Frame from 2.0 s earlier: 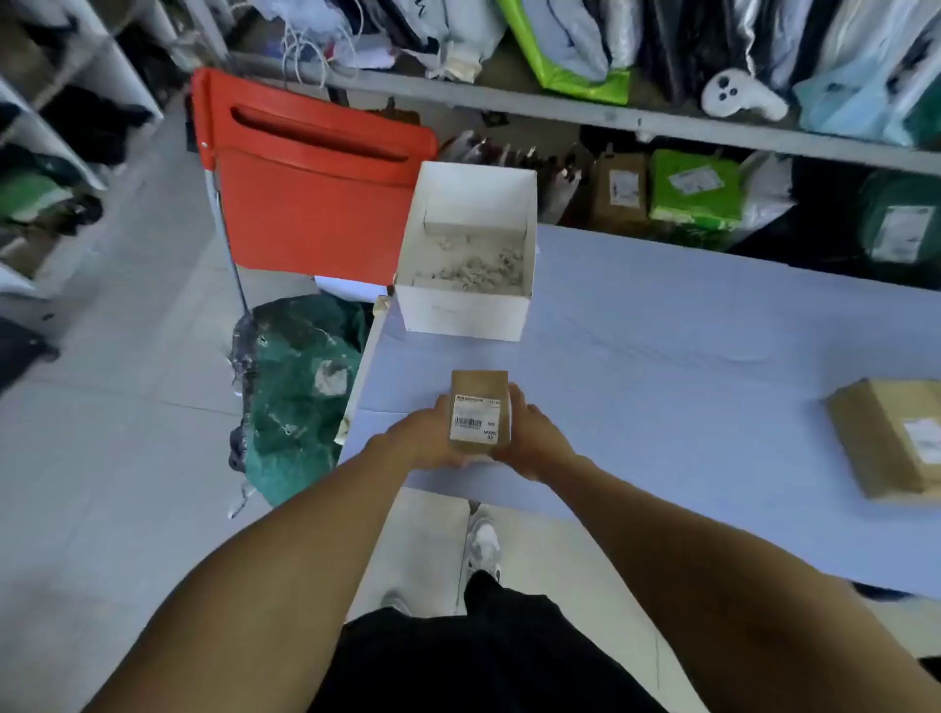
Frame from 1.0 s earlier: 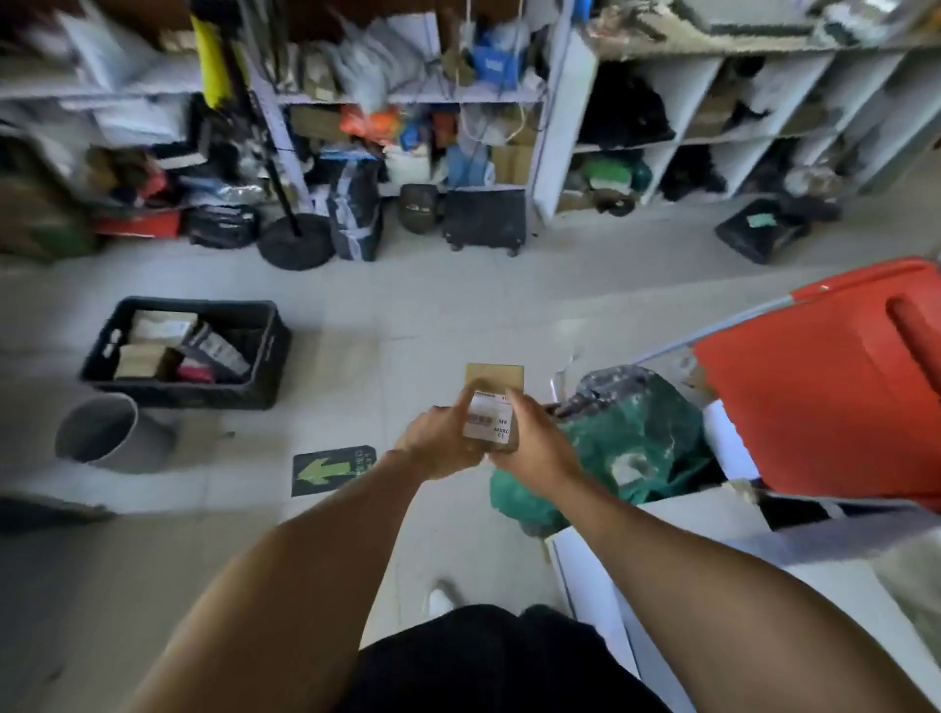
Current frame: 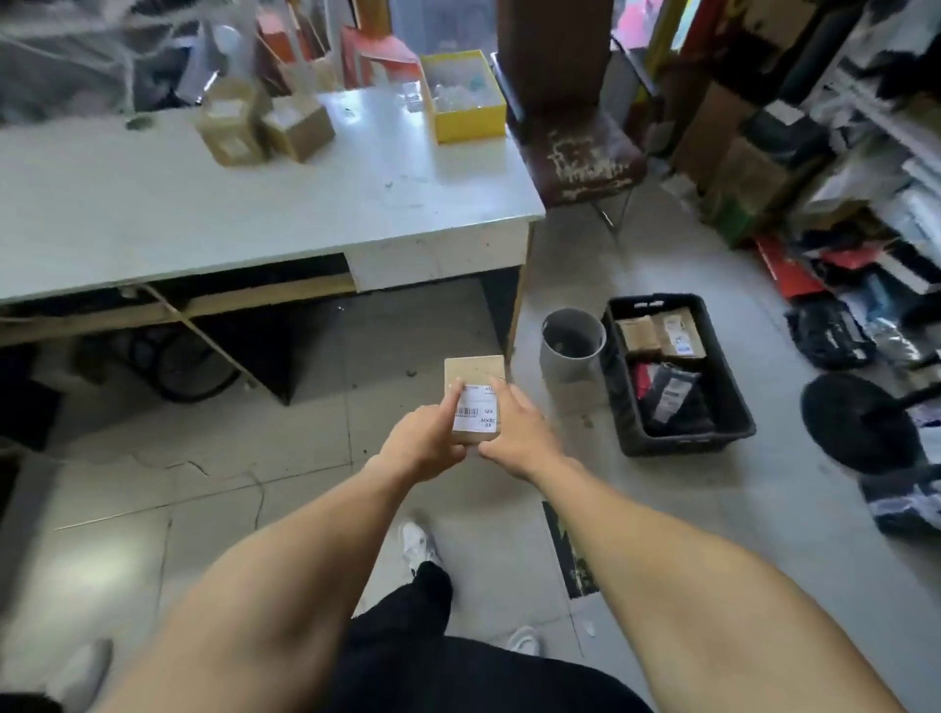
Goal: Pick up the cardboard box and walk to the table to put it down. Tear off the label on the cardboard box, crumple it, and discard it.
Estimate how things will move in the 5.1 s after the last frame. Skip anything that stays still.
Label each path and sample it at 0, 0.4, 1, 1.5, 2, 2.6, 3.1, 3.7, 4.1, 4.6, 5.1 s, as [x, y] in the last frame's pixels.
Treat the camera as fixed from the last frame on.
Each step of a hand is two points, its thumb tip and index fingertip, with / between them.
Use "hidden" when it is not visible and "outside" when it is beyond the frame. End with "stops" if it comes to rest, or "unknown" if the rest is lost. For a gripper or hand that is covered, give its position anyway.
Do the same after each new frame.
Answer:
small brown cardboard box: [475, 397] [383, 288] [365, 188] [328, 155] stops
white barcode shipping label: [475, 409] [388, 304] [370, 207] [335, 174] stops
left hand: [465, 442]/[456, 374] [378, 328]/[365, 273] [365, 222]/[349, 182] [326, 187]/[315, 153] [328, 183]/[316, 153] [331, 165]/[313, 137] [330, 167]/[316, 142] stops
right hand: [473, 447]/[486, 381] [389, 324]/[389, 274] [370, 212]/[373, 174] [319, 171]/[333, 142] [325, 170]/[336, 143] [341, 157]/[339, 151] stops

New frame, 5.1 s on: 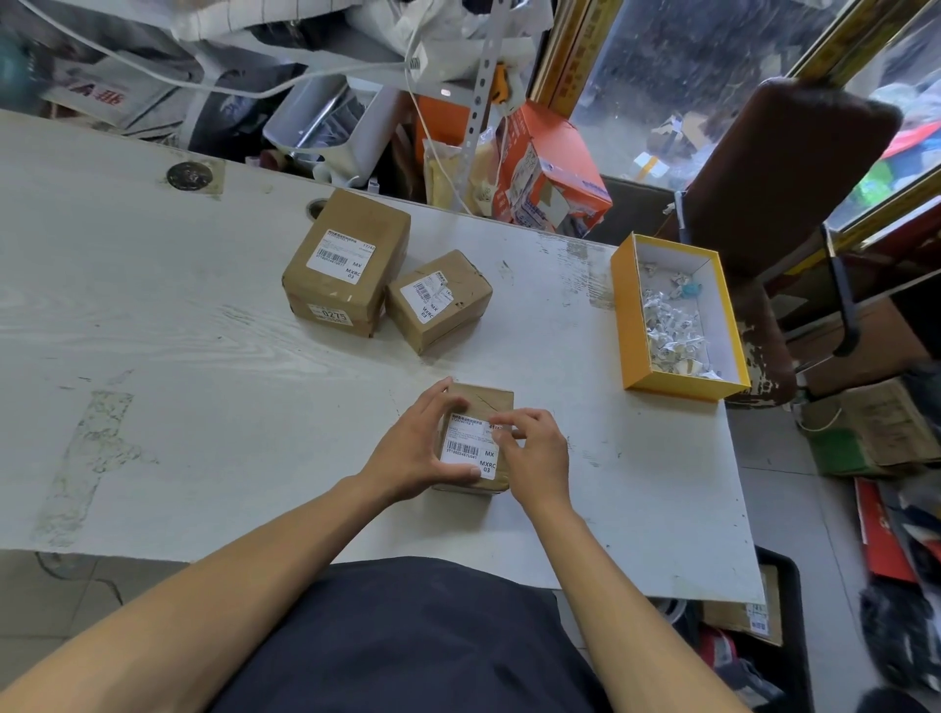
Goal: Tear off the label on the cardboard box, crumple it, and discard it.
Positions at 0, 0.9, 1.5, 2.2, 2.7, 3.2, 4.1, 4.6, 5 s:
small brown cardboard box: [475, 437] [475, 437] [486, 449] stops
white barcode shipping label: [470, 445] [470, 435] [480, 434] [485, 439] [489, 437] stops
left hand: [477, 472]/[467, 405] [466, 436]/[472, 378] [471, 444]/[464, 405] [469, 433]/[473, 396] [481, 462]/[473, 396] [477, 447]/[478, 398] stops
right hand: [500, 429]/[488, 420] [492, 430]/[492, 384] [492, 425]/[525, 433] [502, 418]/[501, 407] [505, 411]/[502, 411] [508, 414]/[508, 396] [508, 409]/[503, 398] [502, 416]/[503, 408] [506, 411]/[503, 409]

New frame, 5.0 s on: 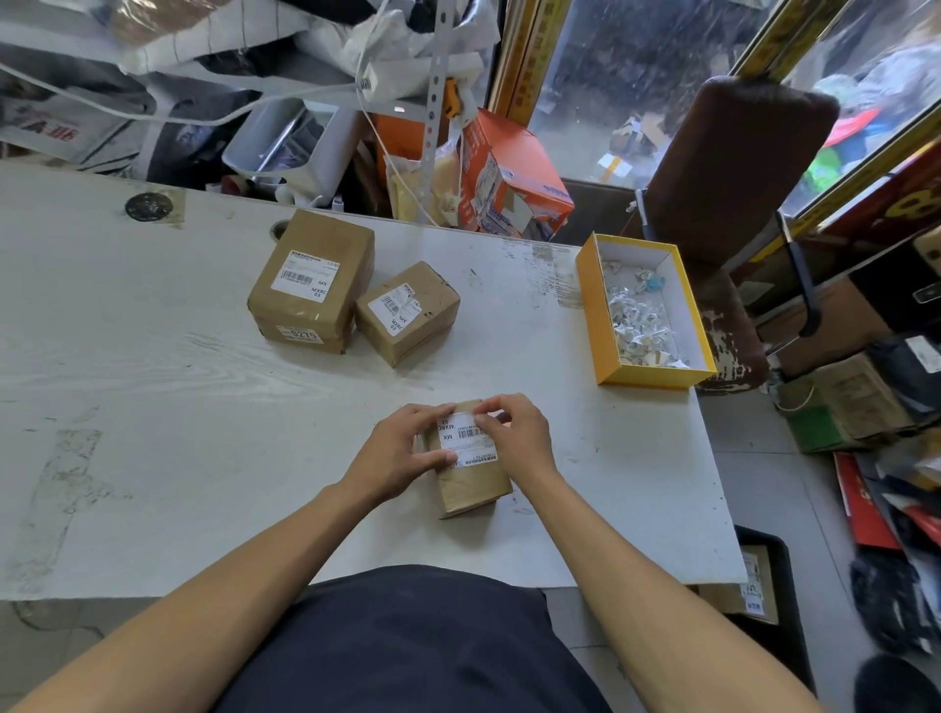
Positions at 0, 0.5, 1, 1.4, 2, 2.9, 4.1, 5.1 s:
left hand: [453, 454]/[450, 404] [453, 453]/[451, 403] [457, 476]/[450, 404] stops

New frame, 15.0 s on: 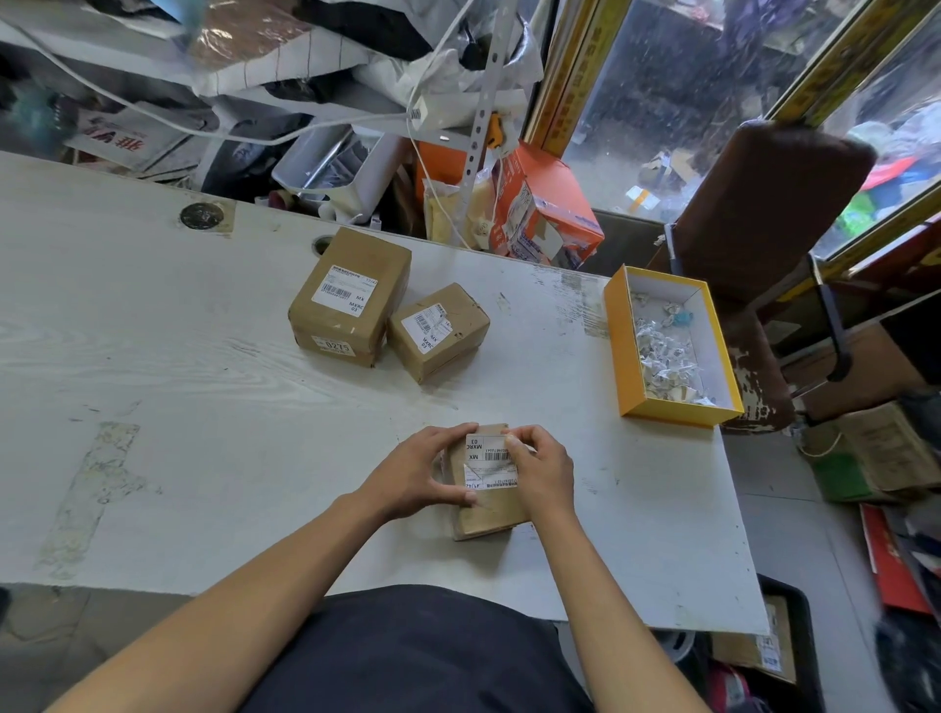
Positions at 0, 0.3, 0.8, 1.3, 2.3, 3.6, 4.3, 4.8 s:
white barcode shipping label: [491, 460] [490, 460] [490, 462] [489, 463] [490, 461] [513, 426] [512, 463] [498, 489]
left hand: [480, 497]/[475, 421] [479, 498]/[475, 422] [478, 498]/[475, 426] [475, 502]/[477, 429] [477, 502]/[479, 430] [483, 488]/[447, 423] [471, 478]/[469, 441] [466, 463]/[474, 443]
right hand: [513, 436]/[508, 444] [514, 436]/[509, 443] [512, 436]/[508, 445] [512, 438]/[508, 446] [515, 436]/[510, 444] [534, 407]/[530, 413] [521, 439]/[520, 447] [500, 464]/[504, 468]

